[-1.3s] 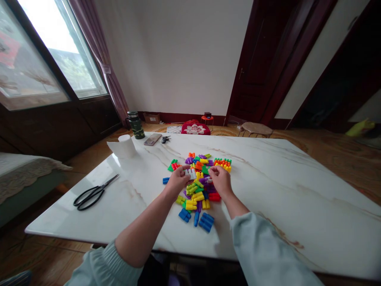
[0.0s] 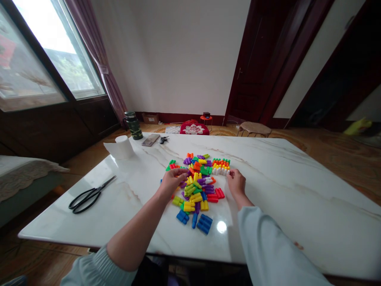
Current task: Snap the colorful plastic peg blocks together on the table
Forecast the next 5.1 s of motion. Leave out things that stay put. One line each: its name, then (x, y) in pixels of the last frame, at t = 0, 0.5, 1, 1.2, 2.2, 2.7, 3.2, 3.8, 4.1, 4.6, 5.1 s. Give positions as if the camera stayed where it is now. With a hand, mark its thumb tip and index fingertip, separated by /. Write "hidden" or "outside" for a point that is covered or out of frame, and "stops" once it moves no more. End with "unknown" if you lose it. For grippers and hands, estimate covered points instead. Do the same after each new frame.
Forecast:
purple peg block: hidden (203, 181) (202, 183) (202, 183) (195, 173) (195, 173) (218, 167) (221, 175) stops
left hand: (191, 174)/(188, 173) (176, 182)/(179, 178) (182, 187)/(187, 179) (182, 188)/(184, 179) (195, 178)/(194, 174) unknown
right hand: (229, 174)/(228, 172) (219, 174)/(217, 172) (200, 186)/(200, 184) (200, 186)/(199, 184) (198, 176)/(197, 173) (198, 176)/(197, 173) (220, 171)/(220, 167) (223, 178)/(224, 173) (227, 179)/(227, 172) (212, 179)/(209, 174) (199, 187)/(197, 179)

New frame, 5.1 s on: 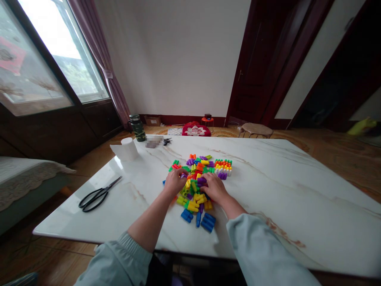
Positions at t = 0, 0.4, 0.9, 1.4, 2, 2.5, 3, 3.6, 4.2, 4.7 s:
purple peg block: (202, 181) (200, 174) (200, 170) (202, 172) (195, 190) stops
purple peg block: (211, 189) (211, 189) (211, 189) (211, 189) (211, 189) (210, 185) (206, 173) (230, 176) stops
left hand: (183, 179)/(188, 176) (184, 176)/(189, 174) (192, 168)/(189, 178) (188, 170)/(184, 183) (186, 177)/(187, 176) (187, 178)/(189, 176) (199, 177)/(198, 177) (194, 173)/(194, 173) (194, 174)/(189, 164) (198, 175)/(194, 168)
right hand: (202, 187)/(200, 179) (197, 178)/(198, 174) (197, 174)/(197, 170) (198, 177)/(198, 173) (212, 192)/(215, 184) (209, 190)/(211, 186) (201, 176)/(203, 173) (236, 178)/(233, 175) (235, 177)/(235, 172) (198, 175)/(198, 172)

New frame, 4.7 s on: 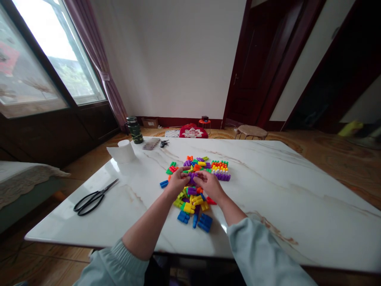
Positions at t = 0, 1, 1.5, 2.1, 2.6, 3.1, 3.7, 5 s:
red peg block: (217, 193) (217, 193) (211, 192) (201, 177) (201, 178) (224, 181) (217, 181) hidden
red peg block: (211, 201) (211, 201) (211, 197) (194, 181) (194, 182) (190, 179) (190, 180) (195, 179)
left hand: (195, 176)/(191, 169) (183, 180)/(183, 171) (185, 181)/(187, 175) (202, 180)/(200, 179) (201, 186)/(198, 177) (196, 181)/(192, 177) (195, 181)/(192, 177) (198, 181)/(195, 178)
right hand: (195, 176)/(195, 173) (212, 197)/(212, 185) (210, 200)/(209, 196) (198, 180)/(197, 175) (201, 177)/(199, 174) (225, 180)/(222, 178) (218, 181)/(216, 178) (195, 183)/(194, 180)

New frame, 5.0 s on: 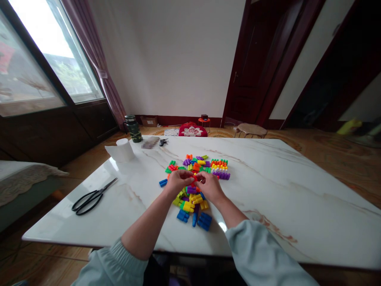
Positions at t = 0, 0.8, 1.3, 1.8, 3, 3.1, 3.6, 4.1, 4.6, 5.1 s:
red peg block: (195, 178) (223, 179) (222, 179) hidden (222, 180) stops
white peg block: (205, 181) (205, 181) (205, 181) (204, 181) hidden hidden (207, 193) (206, 191) (205, 189) hidden
left hand: (198, 180)/(194, 176) (194, 177)/(191, 175) (195, 177)/(192, 175) (194, 177)/(191, 175) (197, 181)/(194, 176) (196, 182)/(194, 178) (184, 180)/(186, 173) (192, 197)/(196, 186) (188, 195)/(193, 190) (186, 181)/(189, 174)
right hand: (195, 182)/(194, 179) (223, 181)/(222, 178) (225, 180)/(223, 177) (209, 183)/(206, 174) (198, 181)/(197, 177) (195, 182)/(193, 177) (206, 184)/(204, 183) (209, 195)/(205, 189) (206, 190)/(203, 185) (203, 195)/(202, 192)

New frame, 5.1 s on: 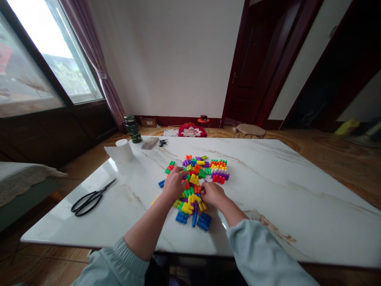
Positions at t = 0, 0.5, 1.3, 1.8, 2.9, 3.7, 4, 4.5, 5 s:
blue peg block: hidden (201, 196) (202, 197) (204, 192) (213, 174) (209, 197) stops
blue peg block: (204, 222) (204, 222) (204, 222) (204, 222) (204, 222) (204, 224) (203, 227) (225, 186) (220, 182)
left hand: (185, 181)/(189, 174) (184, 183)/(188, 179) (184, 184)/(189, 181) (187, 184)/(190, 182) (189, 181)/(189, 178) stops
right hand: (203, 195)/(202, 192) (201, 199)/(202, 195) (205, 197)/(205, 194) (208, 196)/(206, 193) (207, 173)/(212, 177) (201, 225)/(200, 213) (200, 229)/(197, 218) (227, 185)/(226, 184) (224, 182)/(221, 182)

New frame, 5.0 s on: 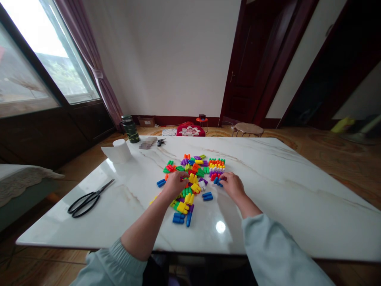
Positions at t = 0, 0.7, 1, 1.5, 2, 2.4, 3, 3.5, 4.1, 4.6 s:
left hand: (186, 180)/(190, 178) (179, 178)/(183, 175) (168, 189)/(173, 180) (168, 190)/(174, 183) (175, 187)/(177, 183) (177, 182)/(179, 177) (182, 187)/(183, 175) (179, 184)/(181, 182) (162, 188)/(167, 182) (164, 182)/(166, 175)
right hand: (222, 181)/(219, 180) (218, 181)/(215, 179) (217, 179)/(214, 179) (215, 178)/(213, 180) (215, 178)/(212, 180) (209, 191)/(209, 191) (202, 203)/(202, 199) (202, 203)/(202, 200) (200, 204)/(201, 201) (200, 198)/(200, 196)

